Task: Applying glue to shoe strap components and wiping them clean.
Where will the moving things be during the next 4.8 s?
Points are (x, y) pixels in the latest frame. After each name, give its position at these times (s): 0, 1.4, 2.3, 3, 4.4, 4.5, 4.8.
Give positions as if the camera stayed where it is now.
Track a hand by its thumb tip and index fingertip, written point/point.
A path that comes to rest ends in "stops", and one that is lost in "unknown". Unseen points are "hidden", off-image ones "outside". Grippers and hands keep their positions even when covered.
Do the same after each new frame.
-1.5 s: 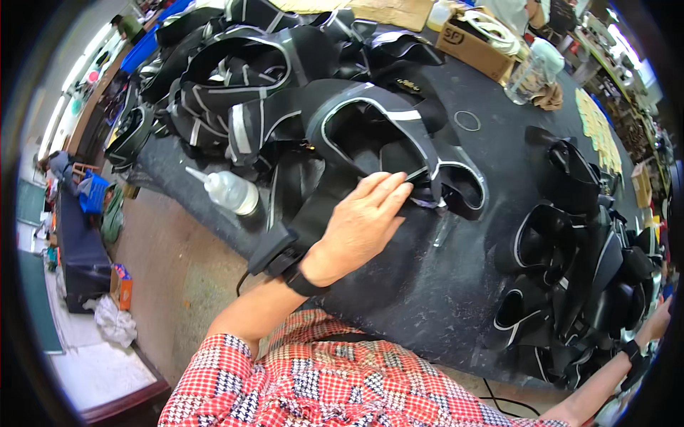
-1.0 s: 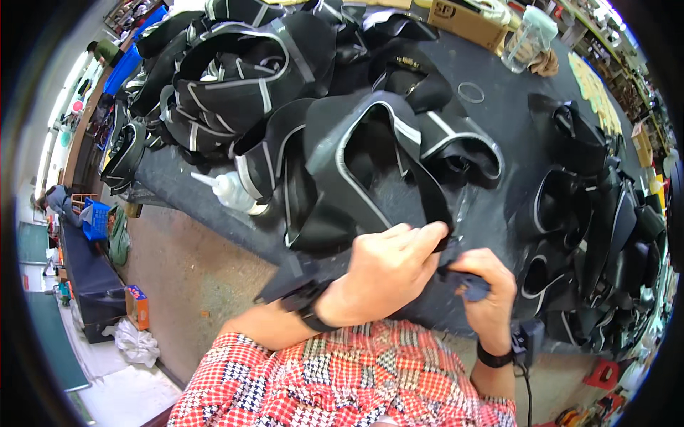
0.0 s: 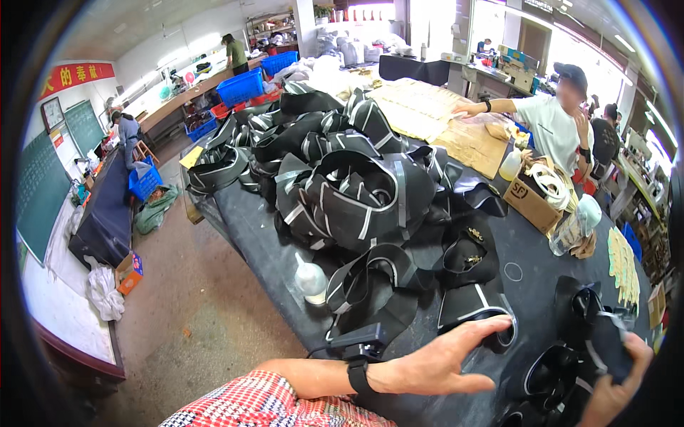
translucent glue squeeze bottle: (311, 281) (311, 281) (311, 281) (311, 281) (317, 275) (319, 274) (353, 256)
small blue cloth: hidden (385, 354) (363, 375) (380, 355) hidden hidden hidden
black shoe upper with grey trim: hidden (357, 368) (336, 376) (348, 363) (302, 338) stops
left hand: (485, 383)/(504, 319) (353, 338)/(358, 335) (342, 360)/(355, 362) (353, 353)/(355, 349) (304, 315)/(304, 309) (304, 314)/(305, 308) (314, 324)/(316, 320)

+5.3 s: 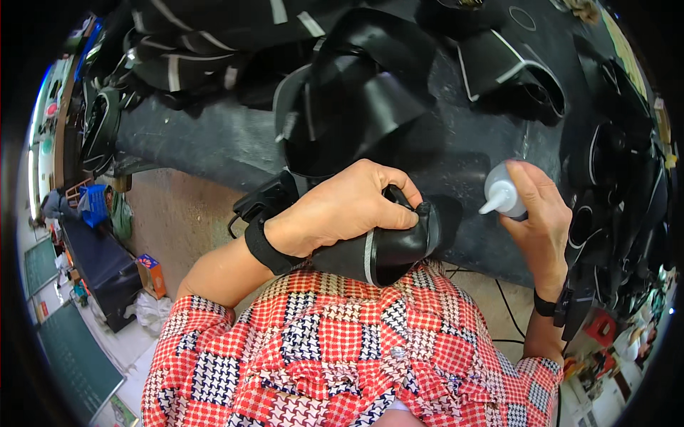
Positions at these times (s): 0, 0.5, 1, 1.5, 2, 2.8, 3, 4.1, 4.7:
translucent glue squeeze bottle: (507, 190) (522, 189) (533, 185) (540, 185) (524, 148) (517, 144) stops
small blue cloth: hidden hidden hidden hidden hidden (460, 204) (454, 179) (444, 205) (460, 199)
black shoe upper with grey trim: (393, 246) (427, 251) (427, 248) (428, 245) (449, 237) (431, 260) (425, 272) (407, 265) (402, 260)
left hand: (412, 223)/(411, 214) (449, 228)/(447, 220) (447, 223)/(446, 215) (453, 220)/(454, 212) (473, 202)/(470, 191) (457, 222)/(462, 211) (454, 233)/(460, 221) (434, 231)/(442, 219) (427, 229)/(438, 213)
right hand: (511, 208)/(512, 163) (526, 196)/(517, 170) (534, 195)/(523, 165) (539, 192)/(529, 167) (509, 165)/(531, 122) (454, 209)/(458, 189) (451, 179)/(454, 166) (432, 210)/(439, 193) (452, 202)/(455, 186)

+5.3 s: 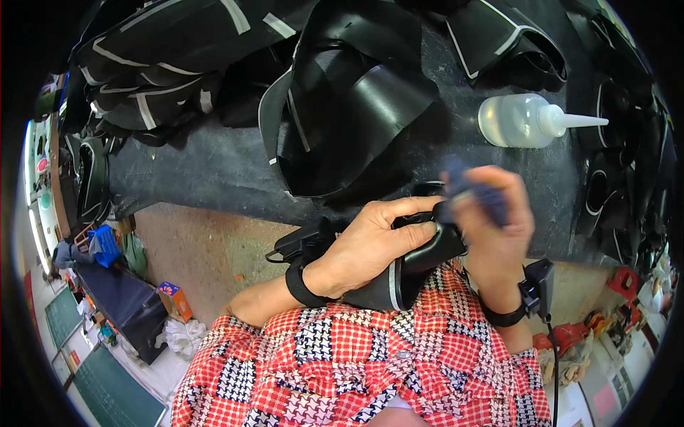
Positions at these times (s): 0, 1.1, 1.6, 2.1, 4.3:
small blue cloth: (470, 193) (492, 220) (520, 234) (551, 211) (660, 258)
black shoe upper with grey trim: (413, 265) (440, 286) (481, 286) (503, 280) hidden
black shoe upper with gold buckle: (351, 105) (351, 105) (351, 105) (351, 105) (338, 96)
left hand: (435, 233)/(446, 208) (465, 255)/(469, 226) (504, 257)/(505, 233) (525, 255)/(523, 229) (293, 195)/(295, 158)
right hand: (456, 196)/(468, 177) (473, 219)/(488, 203) (509, 237)/(520, 220) (546, 205)/(550, 198) (664, 242)/(666, 239)

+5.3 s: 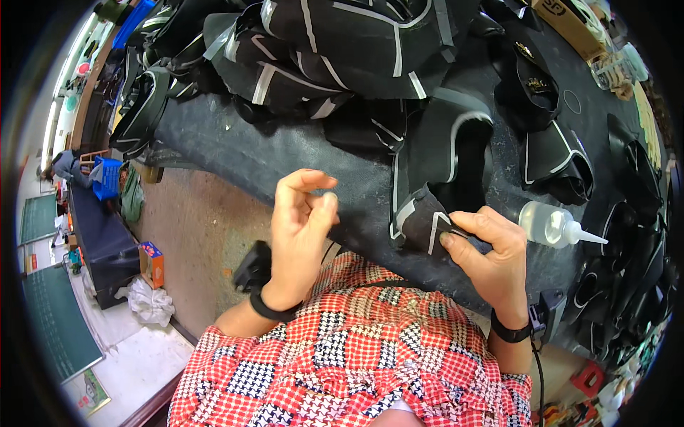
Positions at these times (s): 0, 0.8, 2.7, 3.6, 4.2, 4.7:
small blue cloth: hidden (524, 266) hidden (499, 271) (492, 277) (490, 283)
black shoe upper with gold buckle: (440, 171) (472, 188) (457, 186) (454, 211) (455, 205) (450, 216)
left hand: (340, 199)/(333, 176) (491, 263)/(492, 248) (459, 247)/(475, 226) (463, 243)/(462, 237) (478, 230)/(462, 245) (474, 249)/(471, 255)
right hand: (447, 240)/(447, 218) (502, 270)/(508, 248) (483, 251)/(482, 239) (480, 234)/(471, 236) (480, 239)/(475, 237) (495, 242)/(489, 234)

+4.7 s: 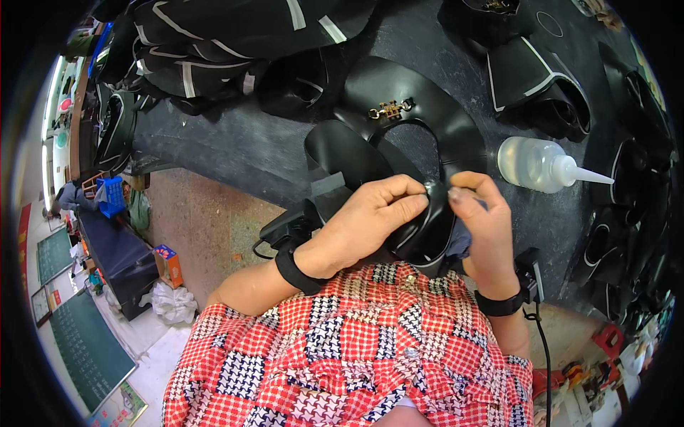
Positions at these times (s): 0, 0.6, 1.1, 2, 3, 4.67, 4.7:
translucent glue squeeze bottle: (538, 164) (527, 154) (528, 165) (534, 174) (438, 82) (475, 113) (477, 114)
black shoe upper with gold buckle: (401, 165) (398, 162) (404, 158) (406, 166) (331, 181) (374, 167) (376, 166)
left hand: (426, 200)/(428, 208) (431, 209)/(428, 202) (440, 202)/(440, 198) (436, 216)/(436, 211) (294, 188)/(296, 181) (382, 151)/(381, 144) (382, 152)/(381, 144)
right hand: (457, 189)/(452, 181) (495, 180)/(532, 136) (537, 175)/(546, 137) (554, 199)/(550, 151) (444, 111)/(461, 73) (515, 154)/(510, 97) (518, 154)/(512, 97)

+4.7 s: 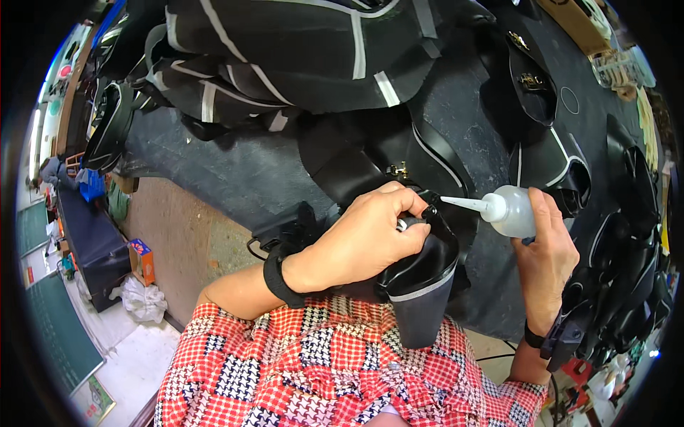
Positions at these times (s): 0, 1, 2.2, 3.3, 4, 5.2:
translucent glue squeeze bottle: (510, 211) (517, 198) (502, 187) (527, 214) (519, 207) (519, 207)
black shoe upper with gold buckle: (411, 240) (399, 244) (430, 270) stops
black shoe upper with grey trim: (310, 48) (310, 48) (288, 42) (418, 125) (412, 113) (395, 135)
left hand: (423, 232)/(417, 218) (421, 235)/(418, 219) (215, 30)/outside (415, 239)/(451, 224) (411, 241)/(429, 229) (420, 210)/(431, 207)
right hand: (525, 234)/(535, 190) (533, 219)/(543, 176) (491, 210)/(509, 167) (505, 219)/(538, 190) (503, 257)/(513, 242) (469, 197)/(460, 203)

